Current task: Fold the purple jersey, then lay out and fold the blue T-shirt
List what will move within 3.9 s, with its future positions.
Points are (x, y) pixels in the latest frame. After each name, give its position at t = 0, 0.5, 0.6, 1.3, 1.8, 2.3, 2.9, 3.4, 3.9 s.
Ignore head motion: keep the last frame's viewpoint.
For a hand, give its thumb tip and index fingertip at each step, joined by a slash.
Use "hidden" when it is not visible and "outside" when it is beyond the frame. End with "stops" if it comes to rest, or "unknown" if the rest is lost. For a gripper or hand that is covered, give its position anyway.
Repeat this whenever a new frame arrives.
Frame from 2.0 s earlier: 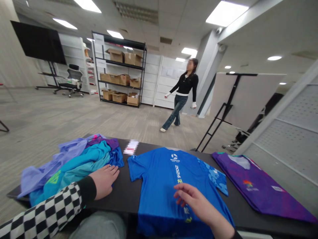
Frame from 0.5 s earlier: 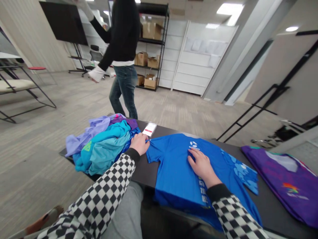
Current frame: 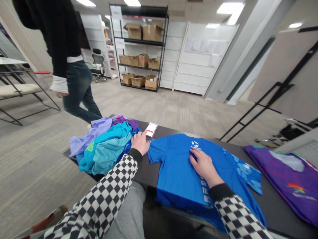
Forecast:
left hand: (147, 140)/(147, 133) (161, 151)/(160, 140) (163, 152)/(162, 141) (160, 150)/(161, 144) (160, 147)/(161, 142) (176, 141)/(177, 140) (183, 141)/(181, 135) stops
right hand: (191, 155)/(189, 150) (191, 155)/(189, 150) (191, 155)/(189, 150) (242, 162)/(238, 159) (247, 169)/(243, 165) (228, 155)/(223, 152) (210, 145)/(207, 141) (217, 144)/(213, 141) (233, 155)/(229, 149)

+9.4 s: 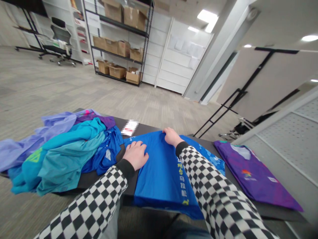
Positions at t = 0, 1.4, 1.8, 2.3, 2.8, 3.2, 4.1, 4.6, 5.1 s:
left hand: (145, 152)/(146, 149) (160, 179)/(164, 172) (159, 179)/(165, 173) (161, 179)/(166, 174) (165, 179)/(167, 178) (165, 179)/(166, 178) (175, 196)/(179, 185) (187, 209)/(191, 208) (204, 219)/(209, 204)
right hand: (167, 135)/(162, 133) (218, 164)/(214, 158) (214, 162)/(214, 159) (219, 155)/(220, 158) (191, 139)/(189, 135) (161, 141)/(161, 140) (188, 139)/(186, 138) (186, 145)/(184, 140) (185, 145)/(183, 140)

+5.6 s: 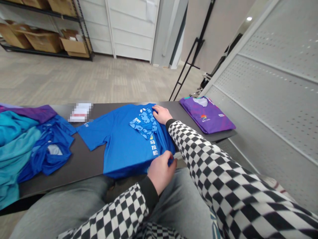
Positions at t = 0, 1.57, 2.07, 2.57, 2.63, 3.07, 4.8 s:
blue printed T-shirt: (137, 139) (137, 138) (136, 137) (137, 138) (137, 138) (138, 140) (145, 137)
left hand: (174, 159)/(172, 161) (160, 189)/(157, 189) (157, 155)/(159, 153) (157, 158)/(161, 159) (157, 159)/(160, 159) (149, 140)/(150, 133) (136, 131)/(133, 123)
right hand: (153, 111)/(151, 107) (152, 110)/(151, 107) (166, 112)/(162, 109) (173, 153)/(169, 150) (174, 153)/(170, 150) (174, 153)/(172, 150) (155, 110)/(154, 109)

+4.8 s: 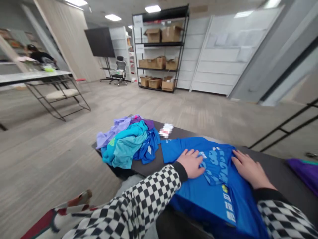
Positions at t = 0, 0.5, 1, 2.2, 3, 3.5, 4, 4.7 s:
blue printed T-shirt: (211, 181) (208, 182) (205, 182) (219, 192) (216, 188) (218, 188) (215, 188) (217, 190)
left hand: (206, 169)/(203, 157) (179, 150)/(175, 153) (170, 144)/(168, 146) (247, 162)/(238, 158) (196, 139)/(195, 140) (201, 185)/(196, 188) (189, 208)/(184, 207) outside

